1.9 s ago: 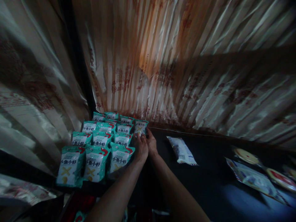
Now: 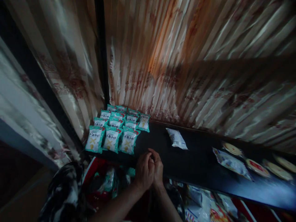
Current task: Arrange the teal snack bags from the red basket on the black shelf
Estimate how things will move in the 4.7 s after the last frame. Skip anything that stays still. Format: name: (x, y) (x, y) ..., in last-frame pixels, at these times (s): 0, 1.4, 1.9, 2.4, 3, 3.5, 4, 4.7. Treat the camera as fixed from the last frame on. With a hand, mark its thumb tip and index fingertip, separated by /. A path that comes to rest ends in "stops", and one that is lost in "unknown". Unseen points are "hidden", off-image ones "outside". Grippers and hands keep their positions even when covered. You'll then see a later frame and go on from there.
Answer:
teal snack bag: hidden (124, 174) (121, 180) (118, 180) (119, 182) (118, 187) (111, 205) (110, 192)
left hand: (150, 160)/(152, 154) (121, 185)/(123, 185) (118, 176)/(118, 179) (121, 185)/(119, 183) (115, 191)/(114, 190) (101, 180)/(107, 179) (108, 188)/(109, 190) (110, 187)/(112, 188)
right hand: (150, 159)/(148, 150) (132, 180)/(129, 180) (121, 192)/(117, 194) (128, 188)/(127, 186) (133, 188)/(131, 190) (132, 187)/(130, 187) (126, 188)/(125, 186) (123, 188)/(119, 189)

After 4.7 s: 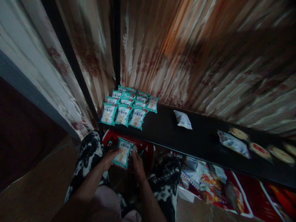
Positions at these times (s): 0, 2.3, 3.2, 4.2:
right hand: (134, 151)/(129, 152) (129, 154)/(130, 151) (126, 158)/(128, 150) (119, 167)/(118, 158)

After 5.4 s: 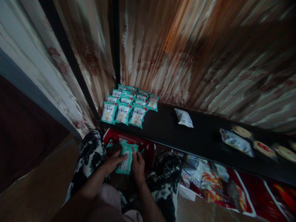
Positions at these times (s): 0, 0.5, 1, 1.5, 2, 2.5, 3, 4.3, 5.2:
teal snack bag: (126, 158) (122, 151) (124, 151) (123, 150) (122, 151) (125, 152) (131, 147) (148, 148) (158, 143)
left hand: (127, 155)/(128, 150) (123, 148)/(124, 146) (123, 149)/(124, 145) (123, 148)/(123, 145) (123, 147)/(123, 145) (126, 148)/(125, 144) (133, 151)/(126, 140) (140, 153)/(142, 142) (149, 147)/(148, 140)
right hand: (134, 152)/(131, 150) (129, 154)/(129, 149) (129, 155)/(130, 148) (126, 157)/(129, 148) (124, 162)/(129, 148) (126, 163)/(132, 149) (130, 161)/(137, 150) (143, 156)/(149, 150) (162, 150)/(160, 146)

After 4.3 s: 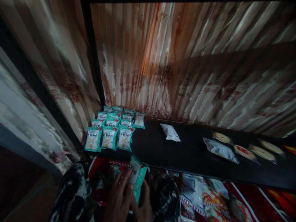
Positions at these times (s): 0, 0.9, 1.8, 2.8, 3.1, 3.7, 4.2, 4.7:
teal snack bag: (137, 177) (147, 167) (150, 154) (148, 139) (147, 135) (144, 130) (142, 127) (140, 125)
left hand: (128, 186)/(129, 171) (138, 176)/(136, 166) (142, 162)/(140, 155) (142, 157)/(141, 144) (143, 156)/(143, 144) (142, 149)/(141, 138) (141, 146)/(140, 135) (141, 142)/(139, 133)
right hand: (132, 190)/(139, 178) (152, 177)/(150, 170) (151, 162)/(151, 157) (149, 145)/(150, 142) (149, 140)/(149, 139) (146, 134)/(149, 131) (144, 131)/(148, 126) (141, 128)/(144, 124)

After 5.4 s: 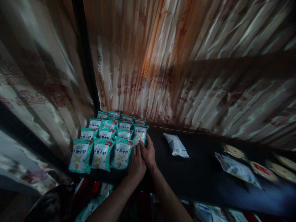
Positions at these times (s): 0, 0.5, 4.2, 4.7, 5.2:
teal snack bag: (140, 136) (139, 135) (137, 141) stops
teal snack bag: hidden hidden (110, 209) (109, 208) outside
left hand: (141, 157)/(138, 146) (142, 158)/(140, 146) (113, 214)/(114, 210) (108, 211)/(110, 208) (101, 205)/(104, 209)

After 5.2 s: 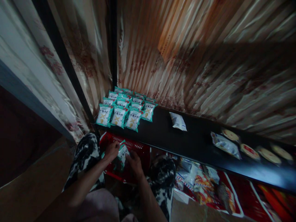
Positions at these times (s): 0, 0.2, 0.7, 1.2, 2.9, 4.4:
teal snack bag: (121, 155) (122, 155) (121, 162) (122, 162) (126, 154) (119, 157)
right hand: (127, 153)/(128, 151) (128, 153)/(129, 151) (127, 159)/(122, 161) (128, 159)/(123, 162) (126, 160)/(128, 155) (128, 160)/(125, 156)

